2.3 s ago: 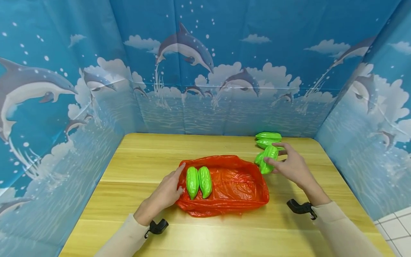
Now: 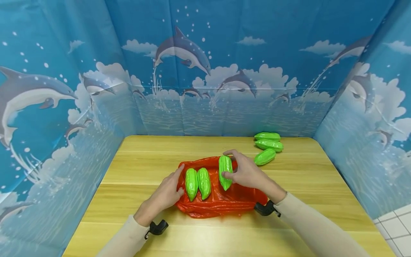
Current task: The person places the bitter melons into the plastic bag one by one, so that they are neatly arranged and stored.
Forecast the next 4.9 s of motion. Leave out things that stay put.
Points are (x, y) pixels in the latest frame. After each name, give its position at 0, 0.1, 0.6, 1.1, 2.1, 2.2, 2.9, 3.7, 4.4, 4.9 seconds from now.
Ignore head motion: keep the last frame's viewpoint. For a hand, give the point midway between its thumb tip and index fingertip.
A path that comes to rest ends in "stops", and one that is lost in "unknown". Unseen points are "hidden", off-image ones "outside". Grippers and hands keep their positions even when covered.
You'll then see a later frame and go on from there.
green bitter melon: (225, 172) (224, 173) (220, 177) (218, 179) stops
right hand: (229, 164) (227, 165) (223, 170) (221, 171) (222, 174) (223, 174) (226, 172) (232, 165) (238, 157) (247, 152)

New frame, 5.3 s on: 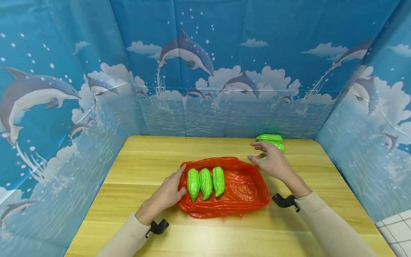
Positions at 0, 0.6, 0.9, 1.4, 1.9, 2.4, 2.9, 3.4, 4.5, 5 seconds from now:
right hand: (255, 151) (265, 151) (270, 151) stops

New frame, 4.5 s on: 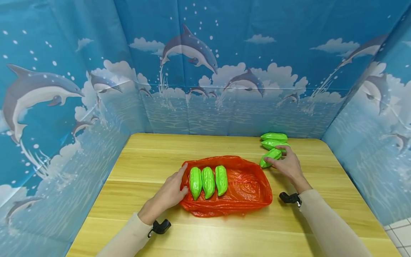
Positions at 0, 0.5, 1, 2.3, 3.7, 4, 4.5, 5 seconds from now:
green bitter melon: (271, 158) (271, 156) (271, 154) (269, 150) (263, 148) (260, 150) (256, 153) (253, 157)
right hand: (278, 152) (277, 150) (277, 148) (276, 143) (268, 142) (265, 144) (261, 147) (257, 151)

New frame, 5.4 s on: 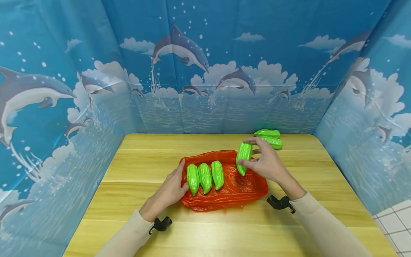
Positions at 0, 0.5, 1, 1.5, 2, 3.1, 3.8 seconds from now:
green bitter melon: (244, 158) (241, 161) (238, 164) (236, 167) (235, 169) (230, 172) (229, 174)
right hand: (247, 152) (244, 155) (242, 158) (239, 161) (237, 164) stops

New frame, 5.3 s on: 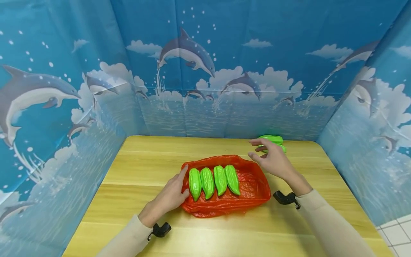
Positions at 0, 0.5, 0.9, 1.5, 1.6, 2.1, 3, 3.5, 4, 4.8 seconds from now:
right hand: (255, 148) (263, 145) (269, 144) (278, 145) stops

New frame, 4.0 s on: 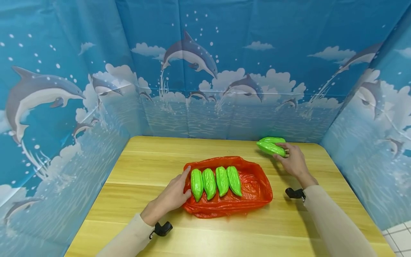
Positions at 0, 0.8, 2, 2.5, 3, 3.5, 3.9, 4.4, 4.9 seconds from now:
green bitter melon: (272, 148) (270, 148) (265, 146) (263, 145) (260, 145) (256, 145) (250, 146) (243, 150) (236, 155)
right hand: (281, 150) (281, 149) (277, 146) (277, 143) (275, 141) (270, 140) (264, 140) (256, 141) (244, 144)

